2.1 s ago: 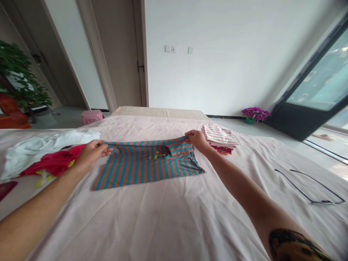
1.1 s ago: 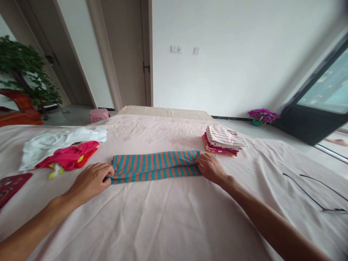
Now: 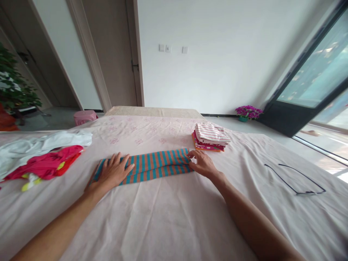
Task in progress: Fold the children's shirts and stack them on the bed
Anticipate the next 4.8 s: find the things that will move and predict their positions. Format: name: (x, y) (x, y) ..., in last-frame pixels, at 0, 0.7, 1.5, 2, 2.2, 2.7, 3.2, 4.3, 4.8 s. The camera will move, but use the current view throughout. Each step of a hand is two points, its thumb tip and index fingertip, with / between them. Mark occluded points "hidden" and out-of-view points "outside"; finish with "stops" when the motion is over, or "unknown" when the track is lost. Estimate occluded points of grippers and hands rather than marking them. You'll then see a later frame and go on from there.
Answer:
teal and orange striped shirt: (147, 166) (140, 166) (142, 166) (144, 164) (143, 165) (142, 165) (141, 165) (139, 165) (145, 166)
left hand: (132, 165)/(129, 156) (161, 156)/(163, 156) (166, 161)/(169, 162) (164, 168)/(170, 170) (162, 169)/(169, 171) (172, 174)/(172, 167) (166, 164)/(168, 163) (164, 164)/(165, 155) (149, 165)/(151, 159)
right hand: (192, 163)/(188, 157) (185, 145)/(182, 143) (184, 149)/(184, 142) (184, 158)/(182, 149) (186, 158)/(183, 152) (186, 156)/(186, 150) (186, 156)/(181, 143) (170, 161)/(173, 150) (174, 156)/(175, 148)

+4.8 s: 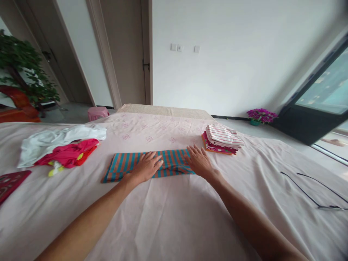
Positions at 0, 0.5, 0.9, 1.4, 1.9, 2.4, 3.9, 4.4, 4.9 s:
teal and orange striped shirt: (157, 163) (153, 164) (153, 164) (154, 163) (152, 163) (154, 163) (152, 164) (153, 163) (167, 163)
left hand: (161, 162)/(162, 157) (132, 160)/(133, 152) (132, 161)/(134, 160) (138, 173)/(138, 167) (140, 161)/(141, 163) (138, 164)/(138, 154) unknown
right hand: (185, 156)/(186, 148) (180, 168)/(177, 156) (180, 174)/(180, 171) (186, 168)/(180, 169) (187, 156)/(181, 152) (182, 162)/(180, 153) (180, 161)/(179, 151) (173, 169)/(171, 157) (175, 167)/(172, 158)

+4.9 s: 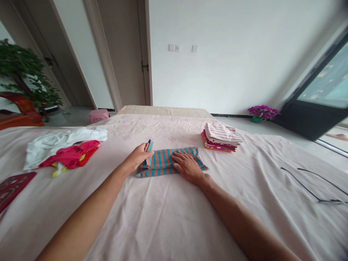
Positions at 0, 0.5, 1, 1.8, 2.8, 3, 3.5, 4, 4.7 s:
teal and orange striped shirt: (166, 162) (173, 160) (172, 160) (170, 159) (168, 160) (165, 159) (170, 161) (183, 157) (184, 159)
left hand: (155, 152)/(152, 150) (166, 156)/(165, 151) (160, 153)/(164, 149) (165, 166)/(165, 155) (152, 156)/(149, 153) (148, 153)/(145, 149) (165, 144)/(159, 136) (178, 160)/(178, 144) (180, 167)/(181, 161)
right hand: (174, 165)/(171, 156) (174, 165)/(171, 157) (175, 163)/(172, 157) (170, 169)/(167, 155) (173, 169)/(169, 158) (172, 169)/(168, 159) (180, 149)/(172, 149) (185, 150)/(180, 144) unknown

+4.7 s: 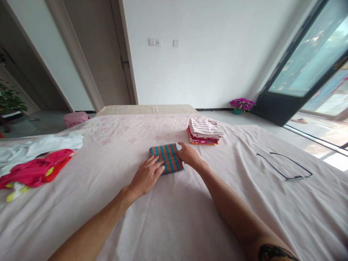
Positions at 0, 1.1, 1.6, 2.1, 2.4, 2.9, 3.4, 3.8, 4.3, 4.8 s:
teal and orange striped shirt: (167, 158) (167, 160) (167, 160) (167, 159) (166, 159) (164, 158) (164, 158) (166, 158) (165, 160) (161, 160)
left hand: (162, 167)/(164, 160) (152, 167)/(154, 156) (158, 174)/(161, 169) (159, 173)/(162, 169) (158, 172)/(162, 168) (155, 171)/(160, 168) (155, 174)/(161, 173) (165, 180)/(171, 171) (135, 155)/(138, 147) (159, 161)/(159, 150)

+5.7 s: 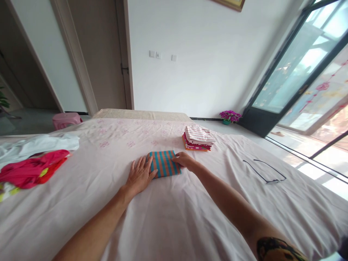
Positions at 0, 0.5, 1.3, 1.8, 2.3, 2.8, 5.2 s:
teal and orange striped shirt: (164, 163) (164, 163) (197, 122) (200, 127) (201, 128) (199, 130) (199, 132)
white shirt: (28, 148) (28, 148) (28, 148) (28, 148) (28, 148) (28, 148) (34, 131)
left hand: (156, 170)/(152, 158) (156, 170)/(152, 158) (151, 168)/(152, 157) (152, 168)/(152, 158) (152, 168)/(153, 158) (152, 168)/(152, 158) (38, 125)/(39, 124)
right hand: (171, 159)/(173, 158) (167, 160)/(168, 158) (202, 120)/(200, 119) (204, 125)/(203, 124) (205, 127)/(204, 128) (204, 123)/(205, 121) (160, 161)/(158, 155)

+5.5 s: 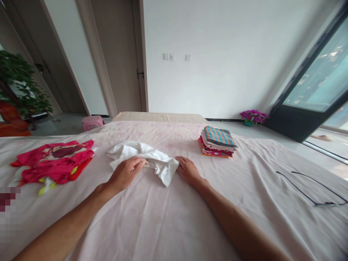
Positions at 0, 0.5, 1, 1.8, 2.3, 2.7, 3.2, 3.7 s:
left hand: (143, 160)/(146, 162) (127, 165)/(126, 158) (127, 166)/(129, 161) (128, 166)/(130, 161) (128, 166)/(130, 161) (127, 166)/(129, 162) stops

